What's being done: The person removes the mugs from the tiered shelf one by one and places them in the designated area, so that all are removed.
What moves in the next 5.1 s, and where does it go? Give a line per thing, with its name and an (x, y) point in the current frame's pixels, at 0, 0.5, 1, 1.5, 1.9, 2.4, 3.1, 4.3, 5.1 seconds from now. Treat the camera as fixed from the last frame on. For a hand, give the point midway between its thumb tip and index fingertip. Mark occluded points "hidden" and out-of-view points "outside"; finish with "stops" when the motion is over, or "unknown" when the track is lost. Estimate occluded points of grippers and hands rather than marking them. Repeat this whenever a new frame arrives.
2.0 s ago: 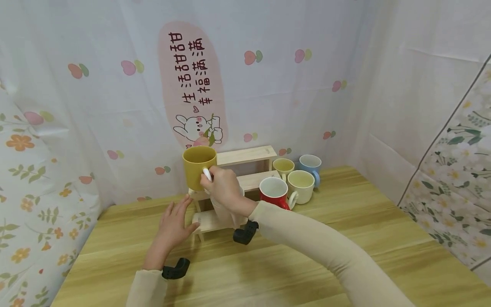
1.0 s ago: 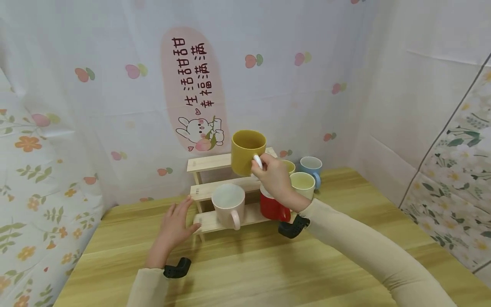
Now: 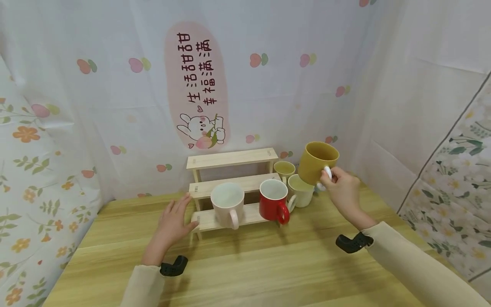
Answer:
mustard yellow mug with white handle: (318, 163) (337, 175) (336, 184) (331, 188) stops
right hand: (330, 179) (348, 190) (346, 195) (340, 198) (335, 200) (333, 201) (337, 197) (290, 208) (286, 212)

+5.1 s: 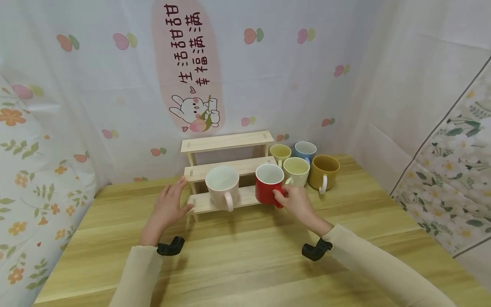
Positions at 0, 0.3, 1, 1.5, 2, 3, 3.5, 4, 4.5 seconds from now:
red mug: (269, 184) (274, 186) (305, 186) (303, 193) stops
right hand: (281, 196) (287, 198) (319, 200) (316, 204) (311, 206) (294, 194) (274, 187) (251, 194) (234, 206)

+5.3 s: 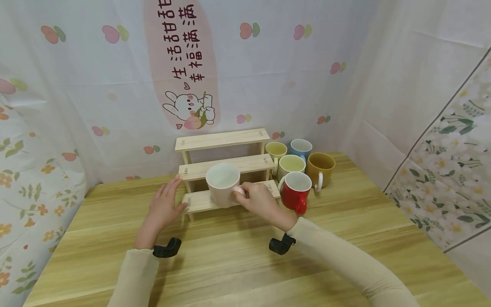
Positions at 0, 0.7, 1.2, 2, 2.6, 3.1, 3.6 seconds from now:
pale pink mug: (223, 184) (240, 184) (270, 174) (323, 163) (342, 179) (335, 187) (327, 188)
right hand: (241, 195) (257, 194) (291, 188) (345, 179) (361, 193) (352, 199) (341, 203)

